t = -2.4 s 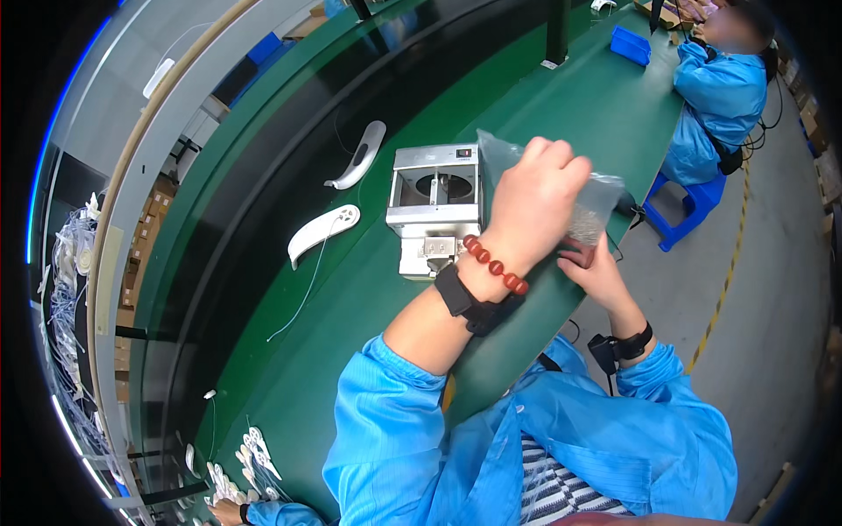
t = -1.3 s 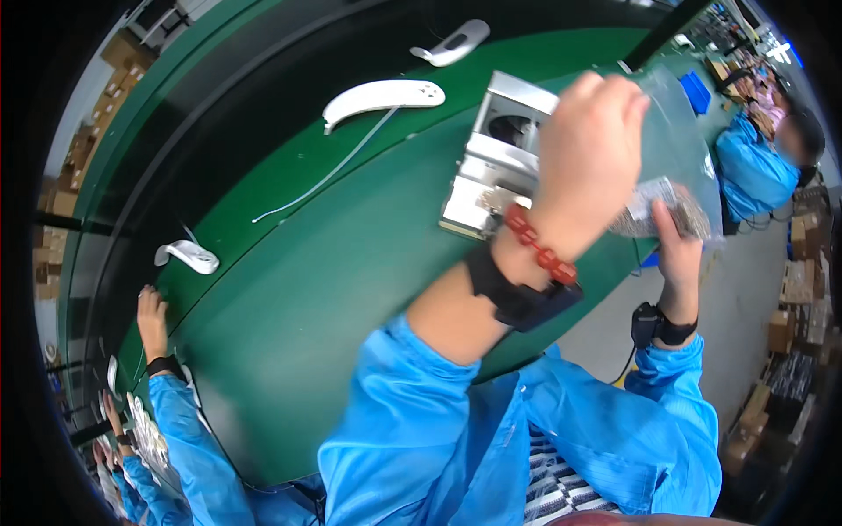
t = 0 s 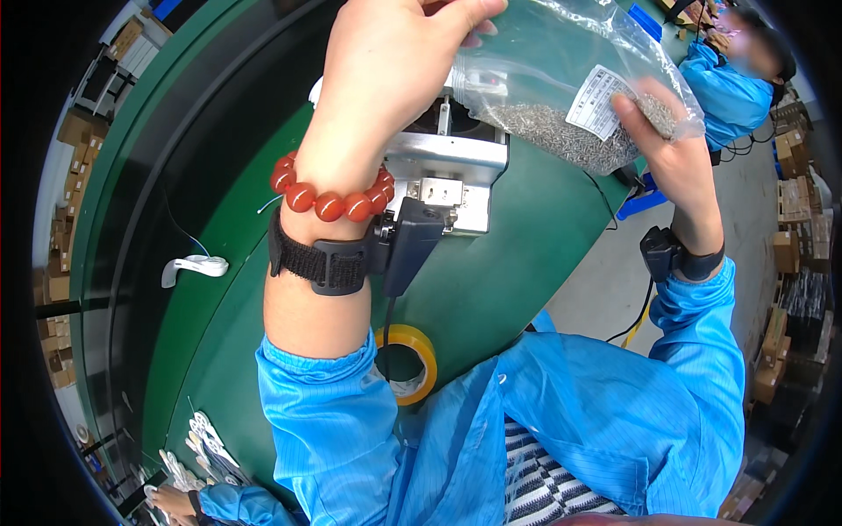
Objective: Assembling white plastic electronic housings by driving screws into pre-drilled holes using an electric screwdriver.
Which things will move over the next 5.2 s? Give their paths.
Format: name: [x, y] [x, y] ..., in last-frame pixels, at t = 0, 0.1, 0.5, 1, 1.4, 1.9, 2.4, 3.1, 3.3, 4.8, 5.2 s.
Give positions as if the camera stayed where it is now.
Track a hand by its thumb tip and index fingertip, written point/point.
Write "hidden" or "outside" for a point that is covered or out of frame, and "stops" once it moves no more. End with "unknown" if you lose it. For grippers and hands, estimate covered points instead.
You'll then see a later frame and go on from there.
clear plastic bag of screws: [572, 92] [570, 92] [545, 92] [520, 103] [489, 116] [483, 146] [603, 205] [476, 213] [468, 205] [437, 317] [437, 317]
left hand: [499, 2]/[489, 17] [495, 3]/[485, 17] [455, 11]/[449, 27] [426, 29]/[423, 46] [382, 55]/[389, 59] [375, 76]/[383, 72] [592, 174]/[585, 167] [595, 328]/[613, 319] [529, 330]/[558, 317] outside outside
right hand: [616, 101]/[614, 101] [613, 100]/[612, 100] [597, 102]/[598, 97] [577, 112]/[579, 103] [552, 126]/[560, 113] [547, 166]/[554, 156] [555, 216]/[542, 190] [459, 264]/[471, 208] [443, 265]/[465, 207] outside outside

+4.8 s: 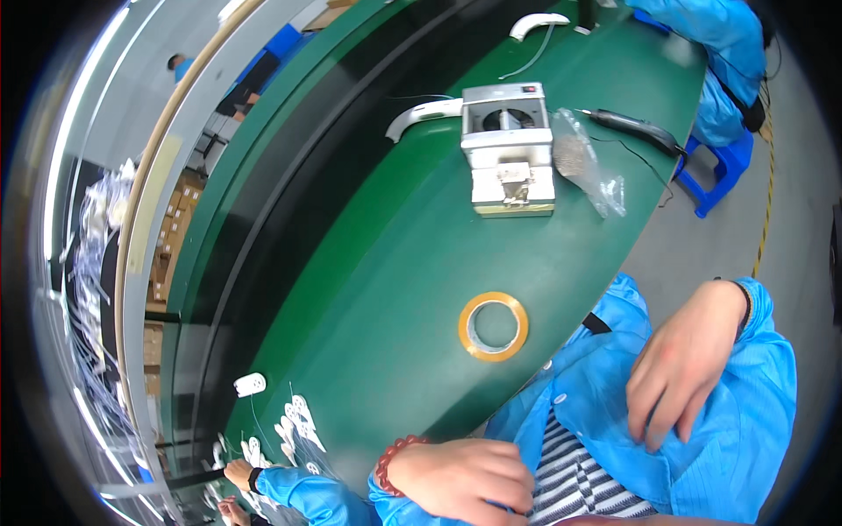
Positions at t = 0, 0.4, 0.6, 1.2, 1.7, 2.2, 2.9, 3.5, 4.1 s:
black electric screwdriver: [637, 129] [637, 129] [637, 129] [637, 129] [637, 129] [637, 129] [637, 129] [637, 129] [679, 115]
curved white plastic housing with wire: [250, 384] [250, 384] [250, 384] [250, 384] [258, 400] [263, 349] [342, 483] [501, 360] [504, 355]
left hand: outside/[507, 525] outside [423, 425]/[426, 419] [362, 388]/[349, 383] [282, 389]/[283, 389] [283, 358]/[272, 348] [303, 499]/[282, 475] [517, 395]/[486, 345] [530, 389]/[501, 336]
right hand: [685, 433]/[650, 429] [723, 441]/[704, 445] [617, 199]/[590, 195] [587, 318]/[578, 311] [572, 325]/[579, 323] [571, 331]/[579, 330] [678, 185]/[660, 195] [696, 150]/[686, 150] [712, 78]/[693, 72]

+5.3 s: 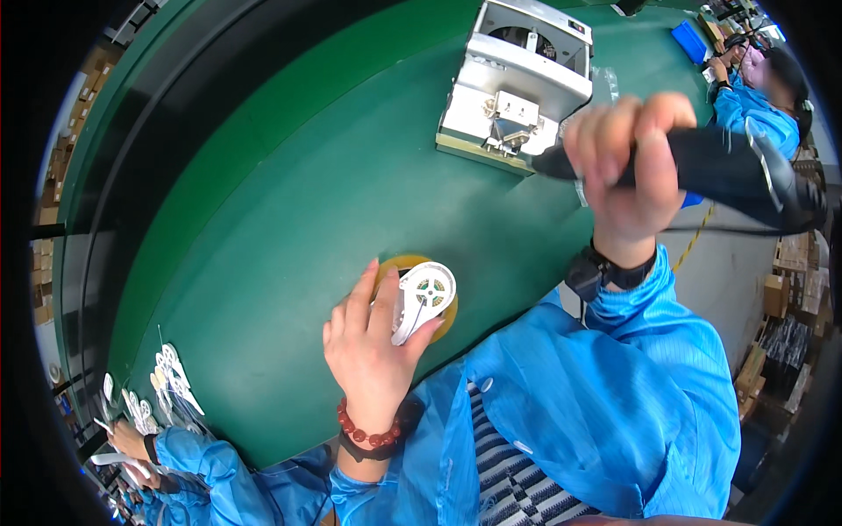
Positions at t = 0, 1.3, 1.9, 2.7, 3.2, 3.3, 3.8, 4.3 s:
clear plastic bag of screws: [601, 89] [601, 89] [601, 89] [601, 89] [611, 92] [608, 85] [575, 112] [575, 112]
black electric screwdriver: [684, 160] [634, 88] [614, 73] [777, 173] [747, 131] [740, 131] [718, 110] [703, 101]
curved white plastic housing with wire: [413, 305] [416, 305] [414, 304] [392, 306] stops
left hand: [427, 324]/[390, 275] [430, 321]/[387, 274] [429, 321]/[388, 274] [597, 265]/[604, 207] [595, 153]/[597, 97] [600, 148]/[605, 94] [531, 247]/[514, 190] [367, 293]/[352, 257]
right hand: [625, 140]/[636, 124] [575, 69]/[574, 47] [547, 68]/[550, 53] [814, 226]/[813, 193] [790, 188]/[784, 160] [788, 187]/[780, 159] [771, 159]/[758, 129] [769, 150]/[750, 115]

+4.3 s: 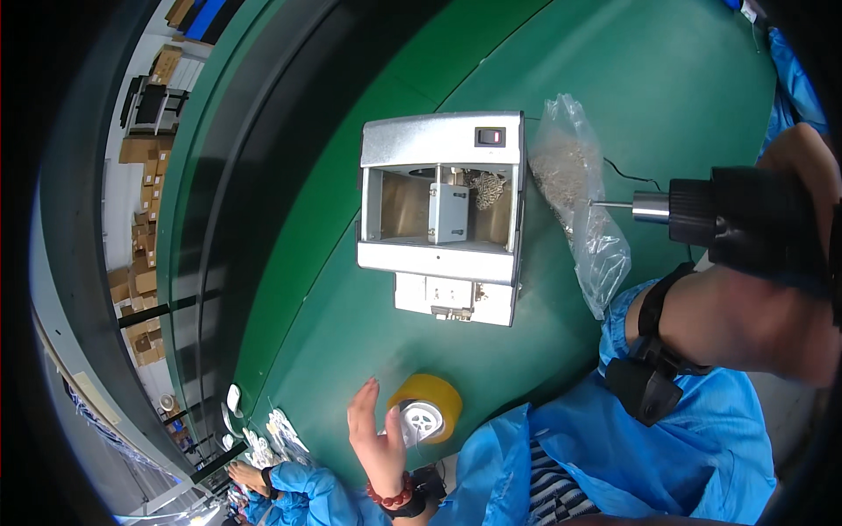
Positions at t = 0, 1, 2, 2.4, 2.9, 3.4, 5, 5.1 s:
black electric screwdriver: [756, 224] hidden [369, 511] [353, 490] [346, 471] [417, 438] [390, 503] [381, 513]
curved white plastic housing with wire: [416, 423] [412, 419] [412, 439] [404, 431] [403, 424] [405, 420] [376, 450] [376, 450]
left hand: [391, 410]/[376, 387] [438, 421]/[398, 397] [444, 426]/[406, 407] [442, 421]/[403, 401] [440, 415]/[403, 395] [432, 414]/[395, 396] [429, 431]/[396, 415] [434, 434]/[406, 421]

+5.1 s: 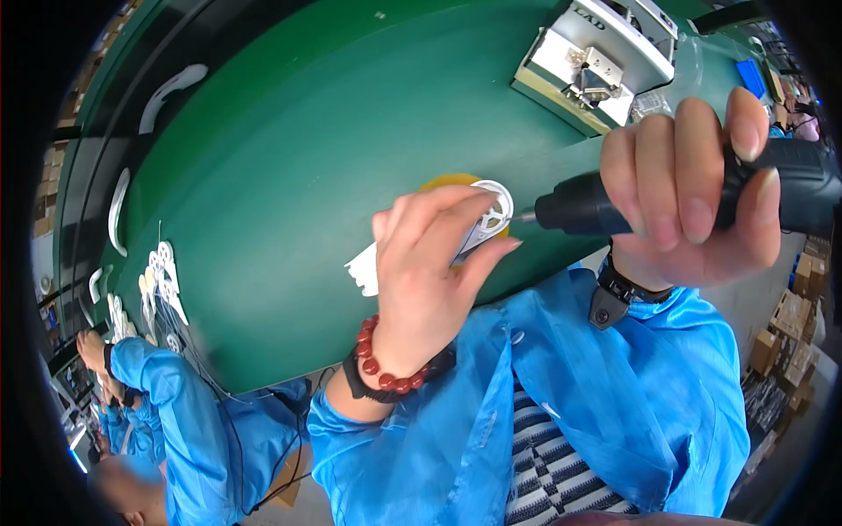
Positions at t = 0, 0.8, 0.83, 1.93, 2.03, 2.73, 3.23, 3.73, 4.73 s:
black electric screwdriver: [691, 191] [667, 209] [667, 210] [618, 283] [613, 278] [604, 381] [685, 376] [727, 97] [693, 67]
curved white plastic housing with wire: [460, 230] [460, 230] [460, 230] [447, 233] [445, 233] [446, 260] [454, 240] [451, 225] [442, 229]
left hand: [491, 249]/[482, 204] [480, 244]/[482, 231] [481, 243]/[481, 230] [474, 248]/[450, 192] [472, 248]/[449, 192] [470, 264]/[454, 206] [472, 262]/[450, 199] [451, 257]/[421, 199] [451, 256]/[419, 201]
right hand: [774, 191]/[752, 145] [734, 224]/[706, 165] [735, 226]/[705, 165] [586, 311]/[598, 214] [571, 313]/[585, 218] [497, 385]/[542, 323] [565, 377]/[591, 330] [697, 59]/[698, 39] [654, 44]/[653, 36]

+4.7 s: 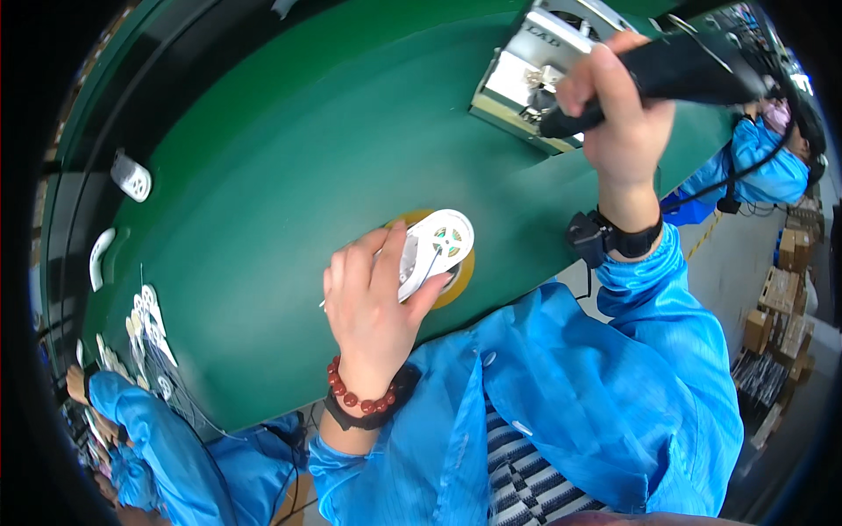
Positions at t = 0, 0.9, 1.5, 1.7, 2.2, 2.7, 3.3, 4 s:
black electric screwdriver: [651, 79] [474, 317] [542, 355] [562, 350] [585, 207] [544, 261] [733, 171] [679, 86]
curved white plastic housing with wire: [421, 256] [389, 272] [363, 290] [388, 274] [262, 69] [338, 24] stops
curved white plastic housing with wire: [130, 176] [130, 176] [130, 176] [130, 176] [130, 176] [209, 79] [363, 244] [426, 263]
left hand: [430, 281]/[397, 231] [422, 284]/[387, 242] [403, 275]/[388, 237] [413, 288]/[394, 239] [285, 98]/[279, 55] [209, 92]/[215, 74] [354, 276]/[313, 209] [424, 286]/[394, 230]
right hand: [613, 61]/[611, 53] [399, 338]/[408, 262] [371, 351]/[392, 326] [420, 360]/[439, 317] [503, 195]/[525, 181] [487, 237]/[510, 215] [683, 132]/[697, 116] [609, 54]/[617, 43]

